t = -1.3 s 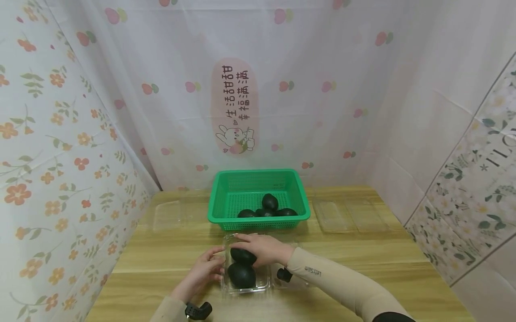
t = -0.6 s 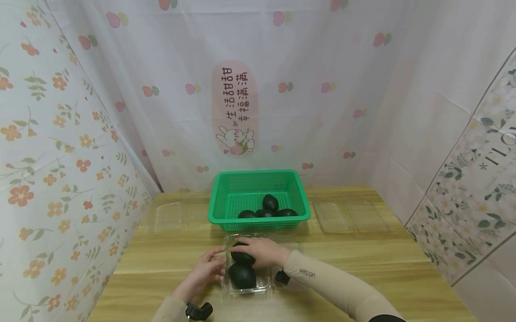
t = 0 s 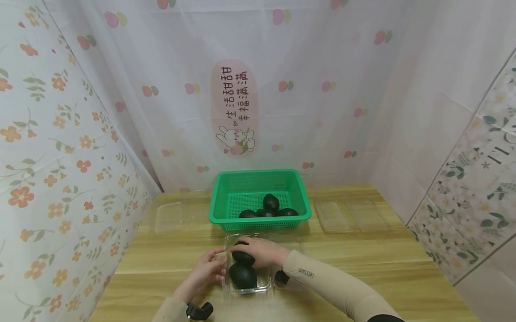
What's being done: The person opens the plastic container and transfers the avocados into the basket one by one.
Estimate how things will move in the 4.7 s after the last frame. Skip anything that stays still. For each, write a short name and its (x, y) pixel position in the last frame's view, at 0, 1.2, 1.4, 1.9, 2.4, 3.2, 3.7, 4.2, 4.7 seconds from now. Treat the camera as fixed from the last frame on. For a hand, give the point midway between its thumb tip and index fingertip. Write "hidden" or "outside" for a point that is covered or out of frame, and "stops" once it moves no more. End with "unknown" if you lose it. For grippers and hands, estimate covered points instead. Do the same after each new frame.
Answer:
dark green avocado: (244, 255) (245, 253) (245, 252) (247, 250) (249, 245) (251, 231) (253, 219) (255, 206) (254, 197)
right hand: (241, 260) (243, 257) (243, 256) (246, 253) (248, 249) (249, 237) (252, 224) (253, 210) (252, 201)

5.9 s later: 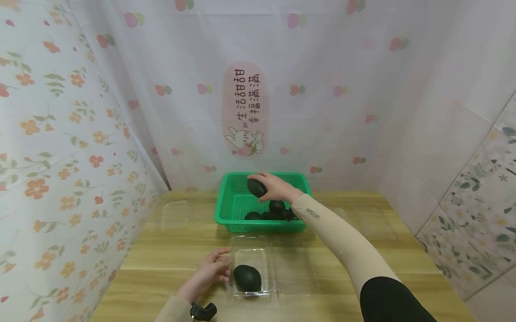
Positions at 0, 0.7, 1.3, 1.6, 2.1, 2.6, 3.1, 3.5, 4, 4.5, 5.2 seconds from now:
dark green avocado: (257, 187) (260, 189) (260, 196) (258, 200) (259, 204) stops
right hand: (255, 190) (258, 191) (258, 198) (257, 202) (258, 205) (259, 206) (261, 208) (263, 210) (261, 224) (240, 276) (241, 281)

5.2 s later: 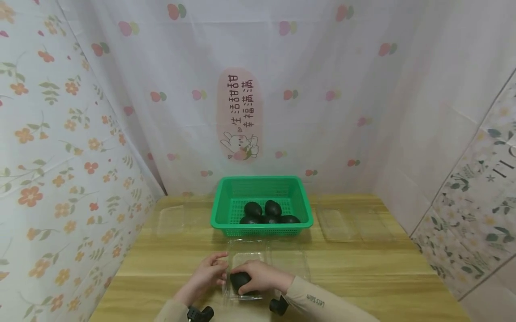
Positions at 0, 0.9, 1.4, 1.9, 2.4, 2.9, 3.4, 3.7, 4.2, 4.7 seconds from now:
dark green avocado: (243, 284) (242, 283) (242, 282) (242, 279) (241, 274) (241, 268) (241, 264) (242, 261) (243, 253) (244, 243)
right hand: (236, 285) (236, 285) (237, 284) (237, 280) (236, 276) (236, 270) (236, 265) (237, 263) (238, 255) (238, 245)

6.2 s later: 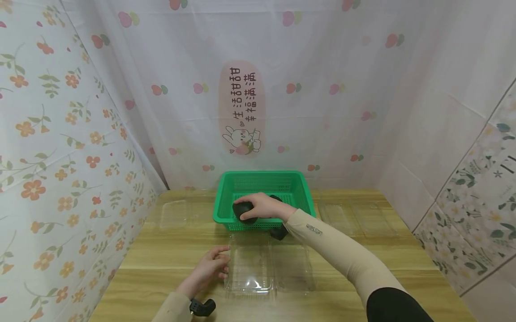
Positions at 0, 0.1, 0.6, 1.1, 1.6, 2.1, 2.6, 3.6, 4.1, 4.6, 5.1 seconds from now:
dark green avocado: (244, 211) (244, 210) (242, 203) (242, 200) (243, 200) (240, 200) (236, 204) (233, 210) stops
right hand: (239, 211) (239, 210) (238, 203) (237, 199) (238, 199) (235, 199) (231, 201) (230, 208) stops

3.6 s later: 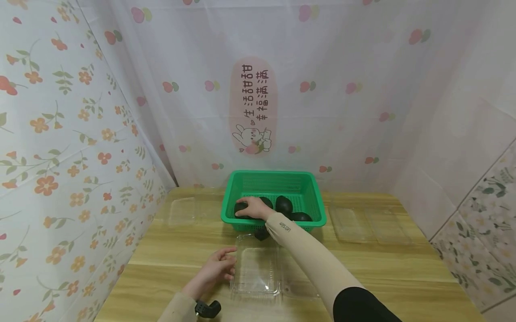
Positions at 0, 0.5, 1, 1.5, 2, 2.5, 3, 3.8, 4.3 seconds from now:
right hand: (238, 208) (237, 209) (237, 209) (238, 210) (237, 211) (238, 212) (238, 212) (243, 208) (256, 202)

